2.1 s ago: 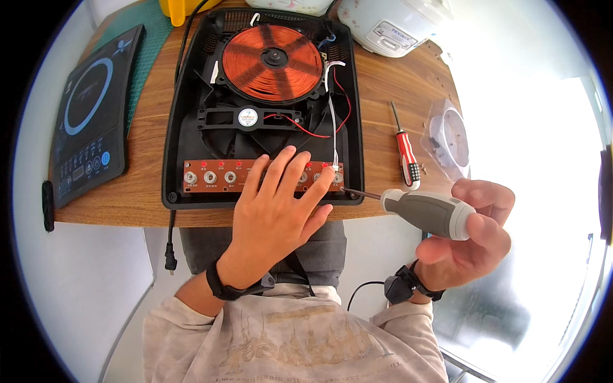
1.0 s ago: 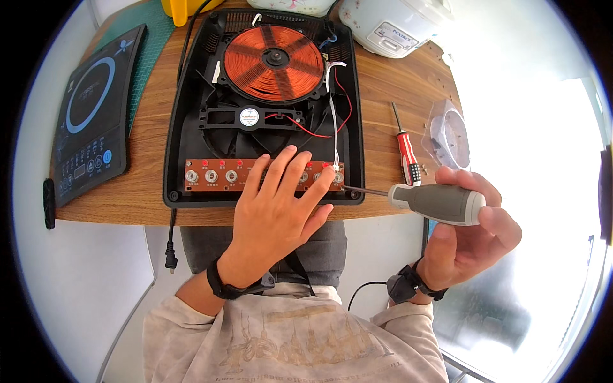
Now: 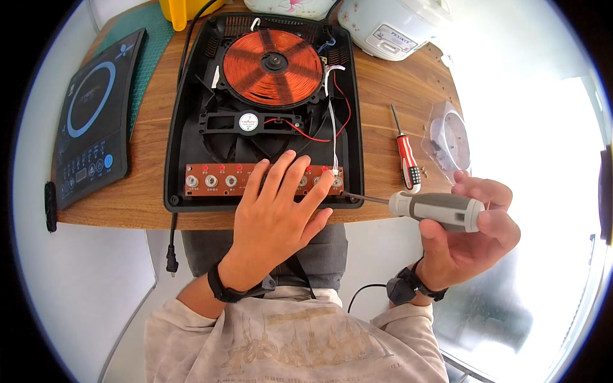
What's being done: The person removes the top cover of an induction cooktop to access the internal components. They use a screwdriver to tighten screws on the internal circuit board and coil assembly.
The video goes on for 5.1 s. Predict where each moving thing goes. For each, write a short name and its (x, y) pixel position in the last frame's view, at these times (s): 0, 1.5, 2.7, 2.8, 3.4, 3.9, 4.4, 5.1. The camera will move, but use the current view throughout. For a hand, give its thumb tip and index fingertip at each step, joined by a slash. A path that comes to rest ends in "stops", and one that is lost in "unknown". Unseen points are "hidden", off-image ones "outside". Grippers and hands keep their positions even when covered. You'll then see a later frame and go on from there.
grey-handled screwdriver: (425, 208) (434, 200) (442, 198) (438, 198) (434, 192) (430, 191) (424, 178) (424, 184)
left hand: (321, 209)/(328, 175) (311, 217)/(331, 174) (298, 200)/(337, 187) (298, 197)/(337, 187) (291, 187)/(334, 186) stops
right hand: (404, 222)/(477, 215) (427, 202)/(483, 177) (436, 202)/(489, 176) (434, 199)/(487, 171) (436, 192)/(484, 164) (428, 196)/(479, 161) (419, 193)/(475, 163) (428, 194)/(473, 171)

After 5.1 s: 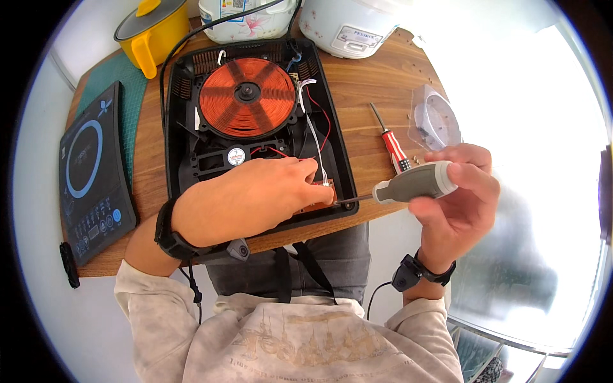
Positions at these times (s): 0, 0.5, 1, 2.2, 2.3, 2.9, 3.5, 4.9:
grey-handled screwdriver: (404, 187) (399, 181) (398, 176) (411, 168) (410, 168) (406, 185) (407, 188) (428, 216)
right hand: (412, 193)/(449, 166) (395, 192)/(430, 157) (388, 192)/(421, 153) (415, 175)/(445, 124) (416, 175)/(445, 124) (399, 189)/(429, 157) (405, 199)/(442, 161) (420, 217)/(467, 201)

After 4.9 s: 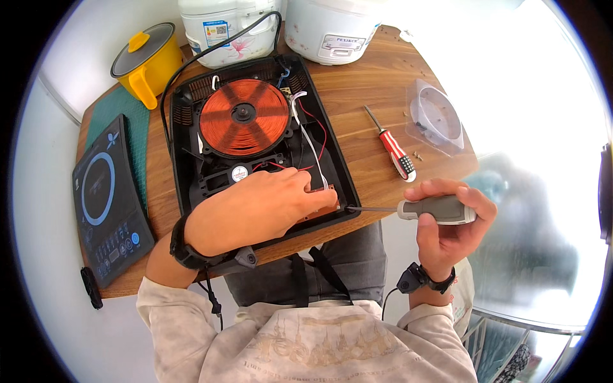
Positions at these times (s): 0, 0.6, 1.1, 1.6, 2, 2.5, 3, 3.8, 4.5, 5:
grey-handled screwdriver: (425, 210) (424, 203) (420, 200) (419, 200) (422, 203) (417, 199) (401, 186) (384, 196) (426, 197) (421, 204)
left hand: (300, 211)/(328, 199) (302, 223)/(323, 194) (302, 223)/(323, 194) (302, 223)/(323, 194) (301, 222)/(323, 194) (302, 223)/(324, 193) (304, 223)/(324, 193) (303, 223)/(324, 194) (304, 223)/(332, 194) (304, 222)/(340, 201)
right hand: (419, 212)/(462, 190) (419, 204)/(461, 182) (416, 204)/(453, 179) (416, 203)/(454, 180) (417, 206)/(457, 185) (408, 206)/(446, 174) (395, 200)/(445, 153) (372, 209)/(413, 173) (443, 210)/(467, 173) (440, 212)/(457, 184)

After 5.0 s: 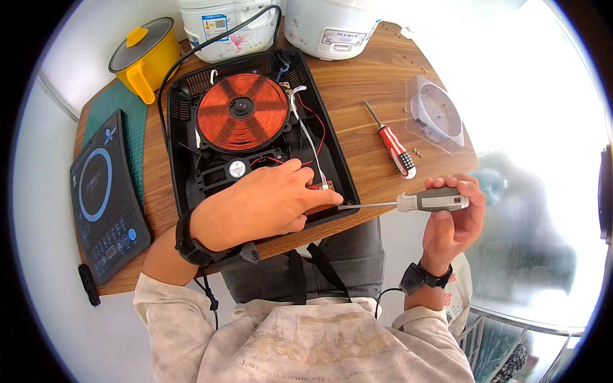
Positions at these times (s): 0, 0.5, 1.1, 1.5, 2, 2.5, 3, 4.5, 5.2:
grey-handled screwdriver: (420, 201) (424, 203) (425, 201) (425, 203) (426, 202) (419, 200) (407, 197) (412, 199) (415, 193)
small metal screw: (339, 206) (339, 204) (340, 201) (340, 202) (341, 200) (339, 203) (340, 200) (339, 200) (343, 188)
left hand: (301, 218)/(339, 197) (302, 219)/(337, 196) (300, 218)/(338, 195) (299, 218)/(337, 194) (299, 217)/(337, 194) (301, 219)/(337, 195) (301, 218)/(338, 197) (301, 218)/(332, 188) (305, 216)/(329, 184)
right hand: (440, 209)/(457, 181) (443, 214)/(462, 187) (425, 198)/(452, 183) (425, 201)/(454, 187) (428, 200)/(453, 188) (422, 199)/(446, 187) (417, 196)/(431, 187) (423, 196)/(436, 188) (428, 192)/(440, 185)

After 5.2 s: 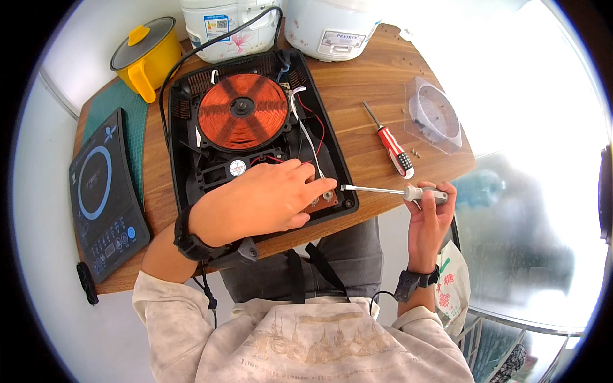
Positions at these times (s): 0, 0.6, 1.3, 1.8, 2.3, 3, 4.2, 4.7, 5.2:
grey-handled screwdriver: (414, 193) (412, 194) (419, 208) (396, 272) (417, 187) (424, 121) (414, 156) (415, 220) (338, 224)
left hand: (305, 215)/(329, 184) (323, 197)/(320, 187) (314, 185)/(308, 184) (326, 275)/(317, 259) (339, 282)/(321, 262) (329, 275)/(315, 258) (269, 203)/(255, 183) (241, 184)/(227, 171) (209, 208)/(209, 194)
right hand: (427, 192)/(439, 185) (430, 192)/(440, 184) (433, 205)/(451, 195) (373, 262)/(365, 257) (347, 263)/(348, 259) (414, 123)/(414, 123) (394, 151)/(395, 149) (414, 224)/(430, 191) (351, 260)/(405, 169)

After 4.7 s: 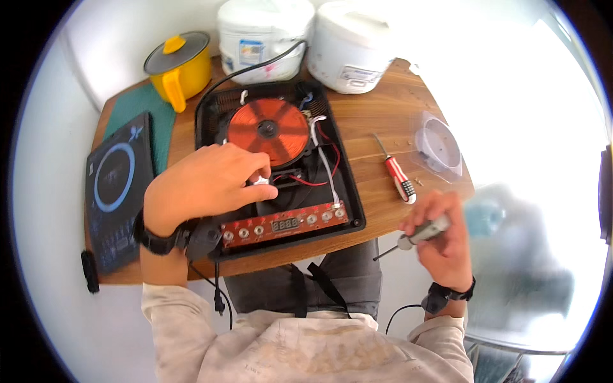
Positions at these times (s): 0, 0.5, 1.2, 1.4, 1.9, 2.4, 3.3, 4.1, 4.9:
grey-handled screwdriver: (416, 237) (357, 229) (273, 213) (274, 214) (244, 219) (220, 206) (204, 203) (223, 192) (225, 188)
left hand: (268, 196)/(255, 183) (233, 215)/(233, 203) (226, 228)/(229, 218) (227, 228)/(228, 216) (227, 227)/(229, 215) (228, 221)/(231, 213) (226, 219)/(229, 211) (228, 224)/(231, 215) (227, 225)/(234, 223)
right hand: (415, 241)/(430, 212) (367, 256)/(410, 189) (280, 218)/(295, 205) (281, 219)/(298, 206) (244, 243)/(243, 201) (233, 215)/(201, 185) (214, 231)/(181, 183) (236, 207)/(202, 159) (232, 201)/(197, 163)

